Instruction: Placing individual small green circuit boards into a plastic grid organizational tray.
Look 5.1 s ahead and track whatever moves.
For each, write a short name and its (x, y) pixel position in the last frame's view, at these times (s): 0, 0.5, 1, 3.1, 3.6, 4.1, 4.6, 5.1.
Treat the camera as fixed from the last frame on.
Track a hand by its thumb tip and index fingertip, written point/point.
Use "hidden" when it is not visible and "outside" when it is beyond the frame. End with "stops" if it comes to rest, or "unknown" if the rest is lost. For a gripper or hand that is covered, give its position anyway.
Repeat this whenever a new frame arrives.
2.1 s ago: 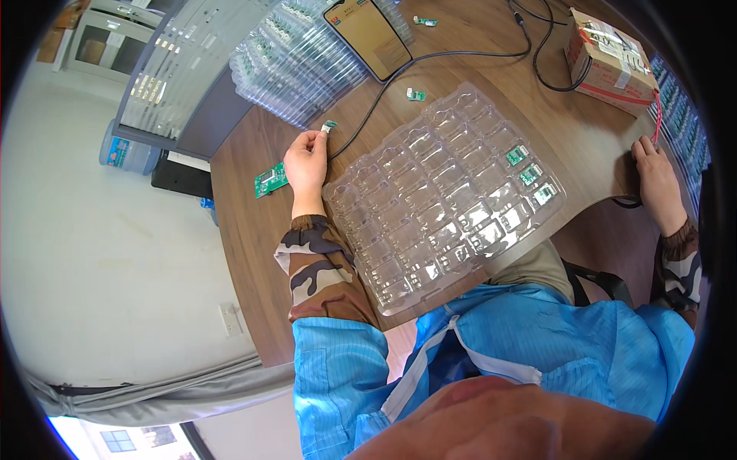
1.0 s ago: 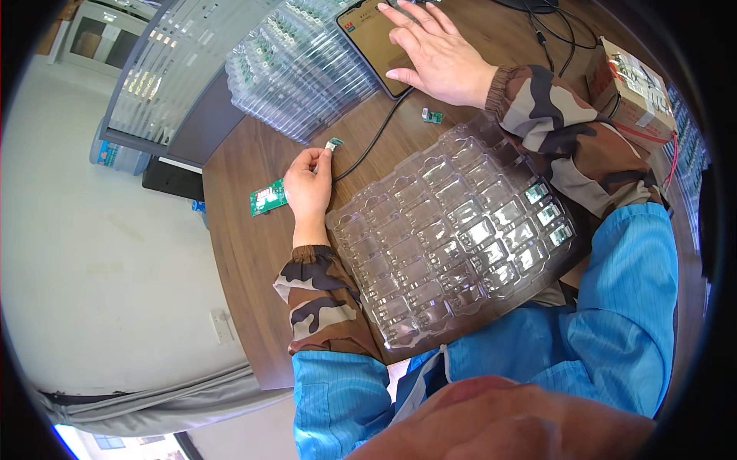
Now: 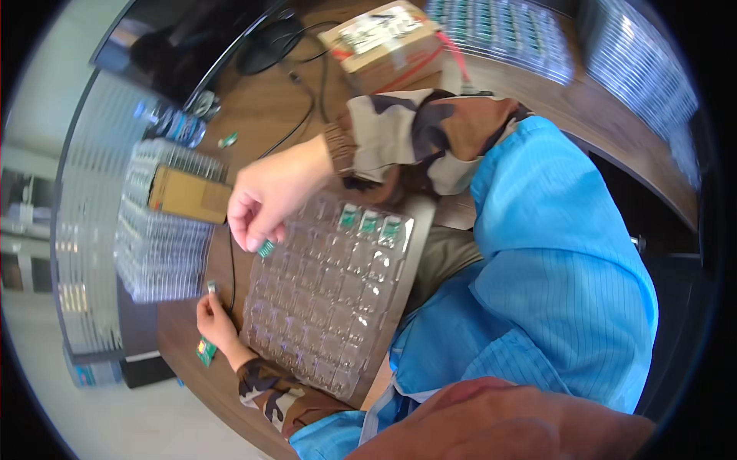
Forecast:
small green circuit board: (265, 247) (509, 21) (541, 21) hidden hidden hidden hidden hidden
right hand: (255, 247)/(254, 246) (530, 23)/(518, 19) (549, 19)/(554, 20) unknown

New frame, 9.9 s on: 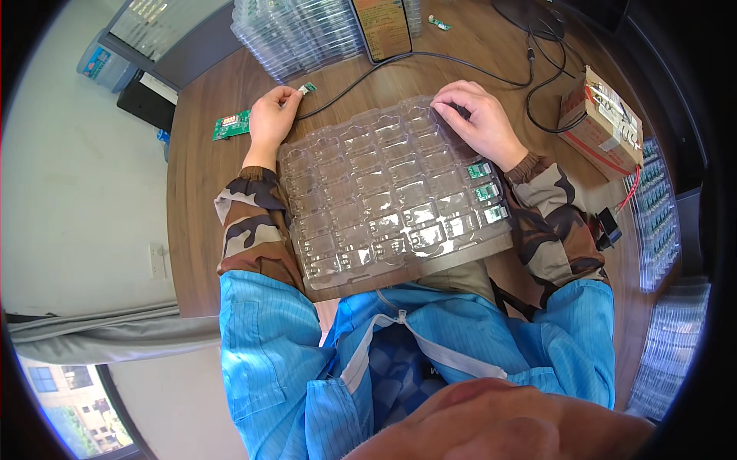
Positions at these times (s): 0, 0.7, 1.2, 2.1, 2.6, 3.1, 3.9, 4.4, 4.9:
small green circuit board: hidden (308, 87) (316, 83) (326, 79) (356, 81) (394, 85) stops
small green circuit board: (479, 170) (479, 170) (479, 170) hidden hidden (476, 167) (353, 91) (321, 74) (314, 73)
right hand: (441, 107)/(440, 104) (565, 182)/(565, 165) (611, 219)/(607, 210) (323, 74)/(328, 68) (391, 82)/(394, 77) (494, 177)/(483, 159) (360, 85)/(361, 88) (325, 73)/(325, 69) (318, 71)/(319, 66)

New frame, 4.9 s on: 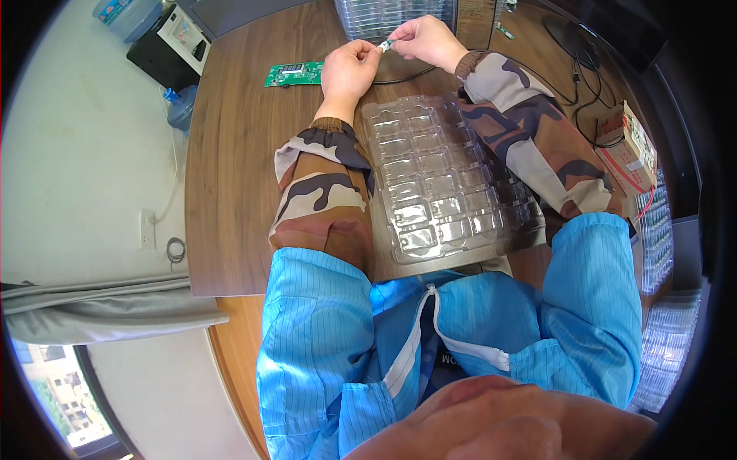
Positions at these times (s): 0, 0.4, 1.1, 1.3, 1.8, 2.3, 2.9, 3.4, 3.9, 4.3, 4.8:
small green circuit board: (387, 45) (387, 48) (382, 51) (381, 50) (364, 54) (362, 54) (364, 53) (365, 55) (365, 56) (366, 62) (363, 65)
left hand: (379, 51)/(372, 52) (381, 54)/(372, 54) (378, 54)/(371, 57) (379, 53)/(371, 56) (370, 56)/(361, 58) (367, 55)/(358, 58) (368, 56)/(360, 58) (368, 57)/(360, 58) (370, 58)/(362, 59) stops
right hand: (392, 45)/(390, 40) (394, 48)/(390, 45) (485, 100)/(484, 82) (607, 205)/(609, 193) (620, 228)/(620, 217) (617, 229)/(617, 220) (617, 225)/(617, 218) (617, 226)/(618, 219) (620, 206)/(627, 197) (485, 42)/(498, 18) (467, 37)/(475, 16)

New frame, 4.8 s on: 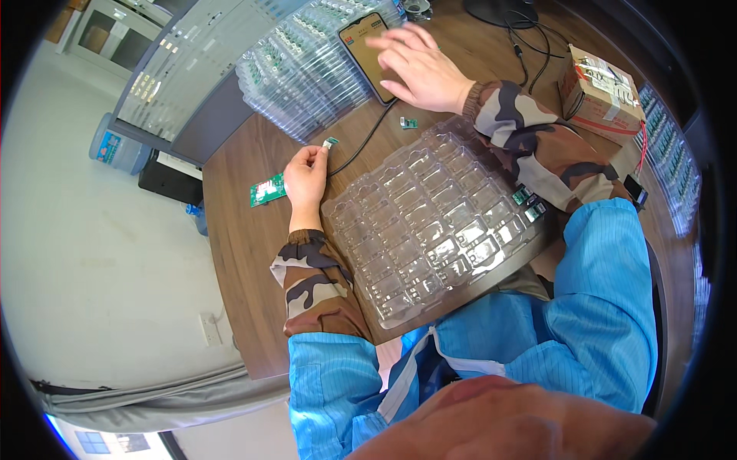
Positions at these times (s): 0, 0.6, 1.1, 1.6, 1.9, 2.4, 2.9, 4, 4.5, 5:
small green circuit board: (409, 123) (388, 125) (600, 288) (675, 209) (690, 184) (687, 183) hidden hidden hidden hidden
small green circuit board: (330, 143) (319, 145) (311, 146) (304, 148) (305, 148) (302, 149) (304, 150) (333, 137) (330, 140) (328, 139)
left hand: (323, 149)/(320, 152) (314, 151)/(311, 154) (308, 149)/(305, 153) (300, 151)/(299, 157) (299, 151)/(299, 158) (298, 152)/(299, 159) (300, 153)/(300, 160) (326, 146)/(321, 149) stops
right hand: (387, 86)/(384, 61) (380, 127)/(376, 122) (595, 284)/(587, 281) unknown

